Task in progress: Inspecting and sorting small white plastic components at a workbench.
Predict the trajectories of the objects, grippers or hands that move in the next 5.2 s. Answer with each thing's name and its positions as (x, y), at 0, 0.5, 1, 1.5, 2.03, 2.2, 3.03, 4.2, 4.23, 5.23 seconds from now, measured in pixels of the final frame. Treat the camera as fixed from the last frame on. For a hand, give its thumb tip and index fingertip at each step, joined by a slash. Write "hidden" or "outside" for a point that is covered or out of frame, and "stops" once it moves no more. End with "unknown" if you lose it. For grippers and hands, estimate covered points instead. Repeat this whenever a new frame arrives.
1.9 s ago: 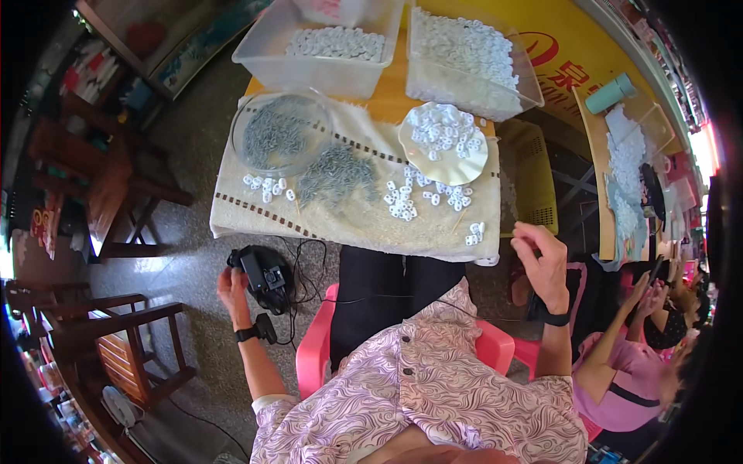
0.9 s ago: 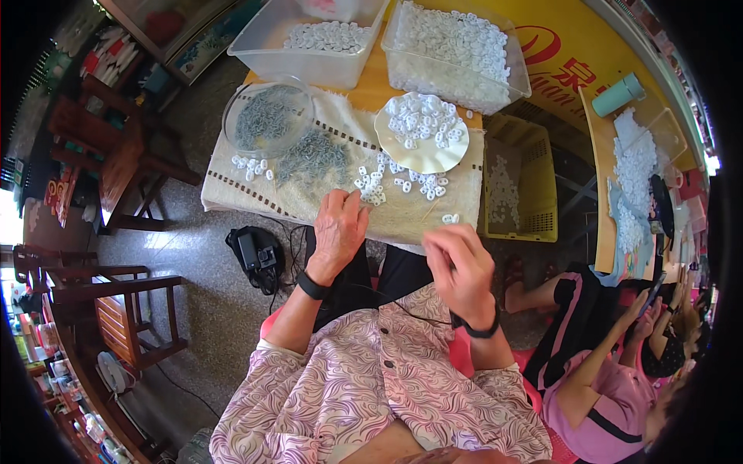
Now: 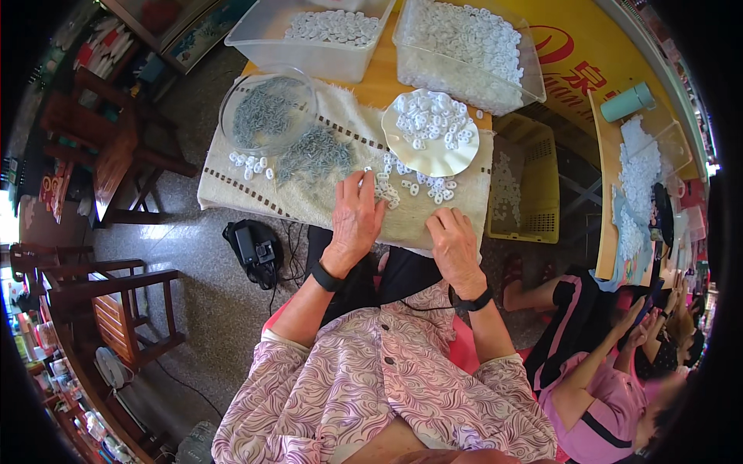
small handful of white plastic parts: (454, 229) (454, 229) (454, 229) (454, 229) (441, 217) (443, 216) (443, 216) (440, 210) (440, 211) (435, 239)
left hand: (379, 202)/(372, 172) (389, 199)/(385, 169) (387, 202)/(382, 176) (401, 218)/(395, 194) (413, 236)/(414, 214) (418, 254)/(427, 239) (421, 247)/(422, 241) (420, 243)/(419, 239) (421, 244)/(419, 239) (420, 251)/(433, 255)
right hand: (436, 233)/(433, 226) (464, 215)/(461, 206) (470, 191)/(472, 184) (459, 242)/(471, 220) (441, 217)/(450, 198) (453, 214)/(463, 198) (455, 202)/(460, 195) (429, 214)/(443, 202) (430, 215)/(444, 203) (430, 243)/(434, 234)

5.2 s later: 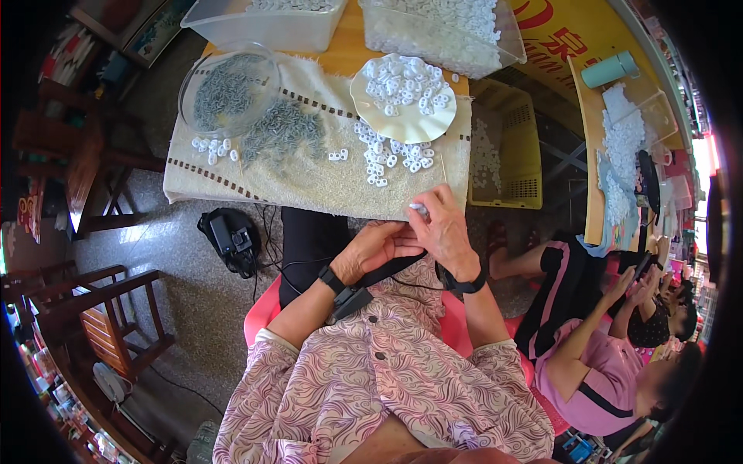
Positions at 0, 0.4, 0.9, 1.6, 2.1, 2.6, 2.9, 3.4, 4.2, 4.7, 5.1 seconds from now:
small handful of white plastic parts: (417, 209) (389, 248) (188, 191) (188, 147) (186, 143) (191, 142) (193, 143) (194, 141) (195, 138) (195, 142) (187, 148)
cluster of white plastic parts: (215, 148) (215, 148) (215, 148) (215, 148) (214, 149) (205, 144) (201, 148) (199, 144) (196, 140) (195, 145) (188, 149)
left hand: (401, 222)/(415, 226) (399, 227)/(407, 236) (184, 176)/(191, 168) (165, 138)/(177, 126) (232, 161)/(233, 144) (217, 159)/(216, 149) (225, 154)/(224, 142) (208, 149)/(202, 138) (211, 140)/(188, 111) (207, 146)/(190, 126) (232, 162)/(237, 149)
right hand: (411, 213)/(415, 204) (401, 236)/(405, 228) (420, 217)/(422, 213) (412, 229)/(411, 223) (369, 251)/(365, 238) (369, 258)/(365, 245) (341, 306)/(322, 294) outside (399, 261)/(379, 237) (399, 237)/(389, 220) (392, 238)/(386, 224)

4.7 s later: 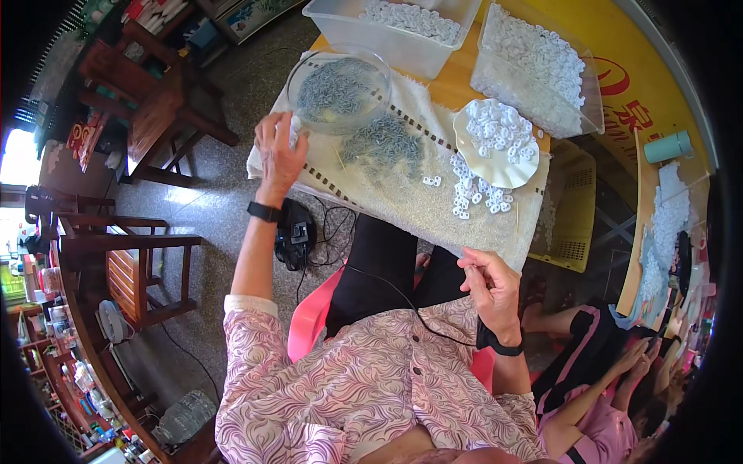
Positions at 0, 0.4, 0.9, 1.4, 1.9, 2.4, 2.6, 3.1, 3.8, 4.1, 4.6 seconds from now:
left hand: (302, 136)/(292, 111) (326, 158)/(335, 147) (336, 158)/(336, 152) (328, 158)/(327, 149) (312, 152)/(310, 148) (383, 163)/(400, 147) (392, 173)/(405, 156) (448, 255)/(454, 243) (338, 171)/(339, 169) (313, 152)/(307, 150) (351, 172)/(345, 167)
right hand: (470, 268)/(466, 250) (461, 268)/(459, 254) (454, 268)/(453, 255) (452, 269)/(451, 256) (459, 264)/(459, 251) (505, 249)/(506, 240) (516, 233)/(519, 227) (509, 242)/(514, 245) (462, 232)/(458, 224) (465, 230)/(461, 221) (483, 212)/(482, 207)

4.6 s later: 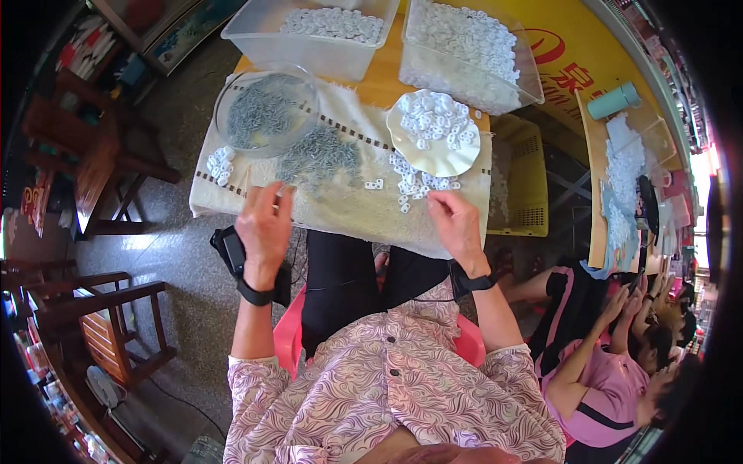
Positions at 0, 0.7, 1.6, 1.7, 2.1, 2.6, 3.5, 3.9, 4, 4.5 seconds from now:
pile of small grey metal springs: (319, 158) (319, 158) (310, 157) (310, 156) (320, 151) (319, 152) (314, 155) (302, 156) (299, 156) (310, 153)
left hand: (291, 192)/(285, 188) (380, 203)/(383, 196) (372, 175)/(374, 173) (372, 174)/(374, 171) (328, 165)/(329, 160) (343, 184)/(346, 177) (345, 163)/(347, 151) (343, 158)/(345, 151) (339, 151)/(340, 146) (346, 126)/(347, 120)
right hand: (432, 204)/(430, 198) (462, 165)/(456, 171) (455, 169)/(449, 173) (456, 166)/(450, 172) (454, 155)/(450, 166) stops

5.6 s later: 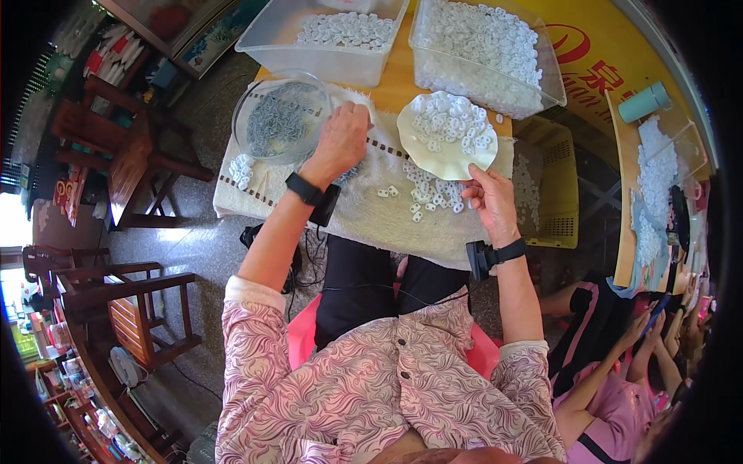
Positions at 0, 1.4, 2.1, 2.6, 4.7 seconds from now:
white scalloped plate of plastic parts: (447, 136) (444, 130) (483, 163) (494, 184) (494, 214)
pile of small grey metal springs: (346, 165) (336, 147) (332, 152) (330, 146) (329, 165)
left hand: (366, 129)/(363, 124) (340, 168)/(346, 159) (319, 177)/(323, 167) (341, 166)/(349, 151) (336, 207)/(329, 176)
right hand: (472, 165)/(467, 171) (471, 157)/(465, 163) (515, 192)/(510, 192) (526, 218)/(520, 215) (525, 243)/(519, 242)

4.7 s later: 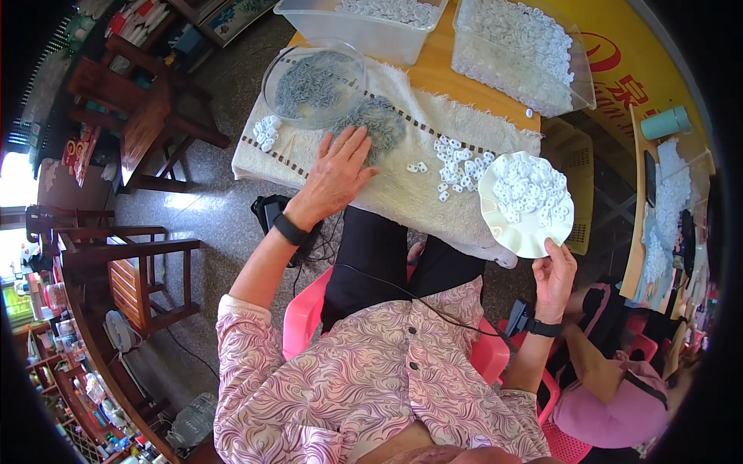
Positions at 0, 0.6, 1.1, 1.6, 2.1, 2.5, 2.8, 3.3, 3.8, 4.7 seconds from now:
white scalloped plate of plastic parts: (526, 204) (520, 199) (518, 198) (516, 188) (512, 183) (510, 182) (507, 178) (507, 176) (509, 171) (490, 162)
pile of small grey metal springs: (371, 128) (363, 122) (359, 123) (348, 117) (344, 110) (339, 107) (340, 99) (342, 91) stops
left hand: (373, 171)/(370, 139) (356, 159)/(352, 131) (334, 154)/(330, 132) (338, 171)/(338, 148) (330, 154)/(325, 134) (335, 156)/(333, 138) (339, 145)/(339, 127) (365, 126)/(359, 99) (352, 152)/(351, 123) (460, 168)/(443, 111)
right hand: (551, 239)/(545, 235) (544, 233)/(540, 227) (544, 230)/(540, 226) (543, 221)/(537, 218) (541, 215)/(534, 212) (538, 215)/(531, 211) (537, 211)/(530, 208) (537, 208)/(529, 205) (538, 202)/(531, 200) (522, 188)/(514, 189)

